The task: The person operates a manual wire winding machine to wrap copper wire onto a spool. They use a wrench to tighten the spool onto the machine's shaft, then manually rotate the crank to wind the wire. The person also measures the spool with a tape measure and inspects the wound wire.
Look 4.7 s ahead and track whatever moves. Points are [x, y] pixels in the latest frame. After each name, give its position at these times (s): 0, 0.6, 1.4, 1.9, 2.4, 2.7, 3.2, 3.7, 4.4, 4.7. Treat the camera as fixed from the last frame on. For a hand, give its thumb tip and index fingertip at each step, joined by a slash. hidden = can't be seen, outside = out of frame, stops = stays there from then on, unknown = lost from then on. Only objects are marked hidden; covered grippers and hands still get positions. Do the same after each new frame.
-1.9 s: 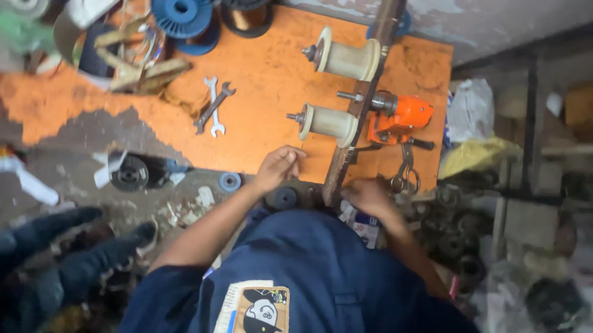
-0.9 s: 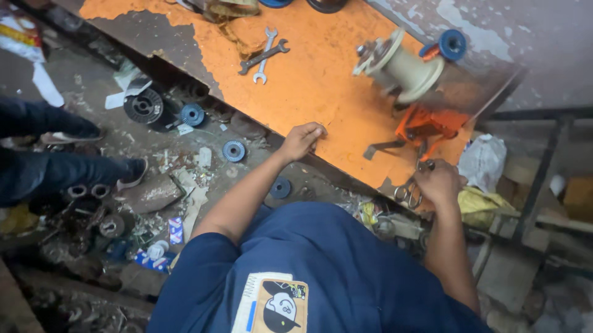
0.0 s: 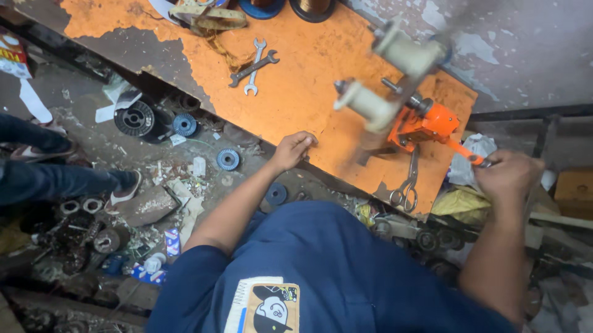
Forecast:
orange crank with black handle: [466, 154] [450, 134] [479, 118] [432, 160] [454, 131] [440, 159] [420, 150] [455, 124] [421, 147] [474, 129]
right hand: [471, 158]/[486, 160] [428, 116]/[440, 113] [475, 114]/[491, 107] [418, 179]/[430, 178] [433, 111]/[441, 110] [429, 184]/[442, 179] [401, 153]/[409, 149] [438, 118]/[446, 110] [403, 146]/[411, 152] [473, 127]/[486, 127]

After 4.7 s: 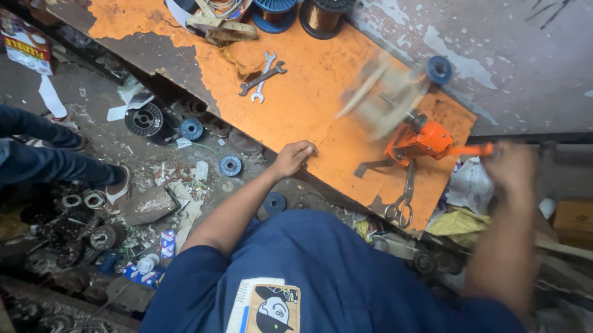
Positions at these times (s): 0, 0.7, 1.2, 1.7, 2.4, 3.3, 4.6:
orange crank with black handle: [471, 150] [460, 132] [465, 134] [467, 140] [418, 164] [465, 129] [418, 173]
right hand: [471, 148]/[483, 149] [458, 121]/[456, 122] [456, 125]/[470, 130] [461, 133]/[471, 132] [404, 161]/[411, 154] [452, 116]/[466, 115] [400, 191]/[411, 196]

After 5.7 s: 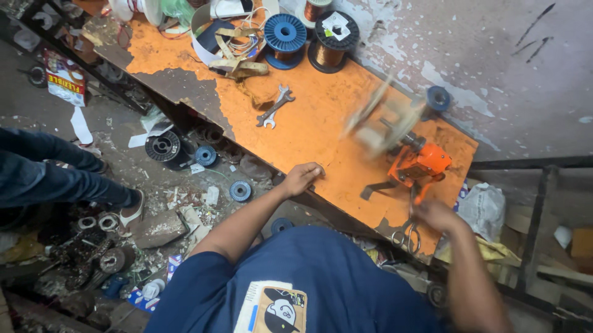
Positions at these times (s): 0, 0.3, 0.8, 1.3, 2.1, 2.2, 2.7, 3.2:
orange crank with black handle: [420, 194] [469, 163] [457, 184] [433, 201] [458, 187] [472, 167] [435, 198] [445, 178]
right hand: [400, 206]/[408, 210] [467, 157]/[468, 149] [463, 196]/[456, 184] [422, 227]/[427, 230] [473, 207]/[470, 194] [485, 171]/[492, 158] [435, 234]/[431, 220] [425, 177]/[437, 167]

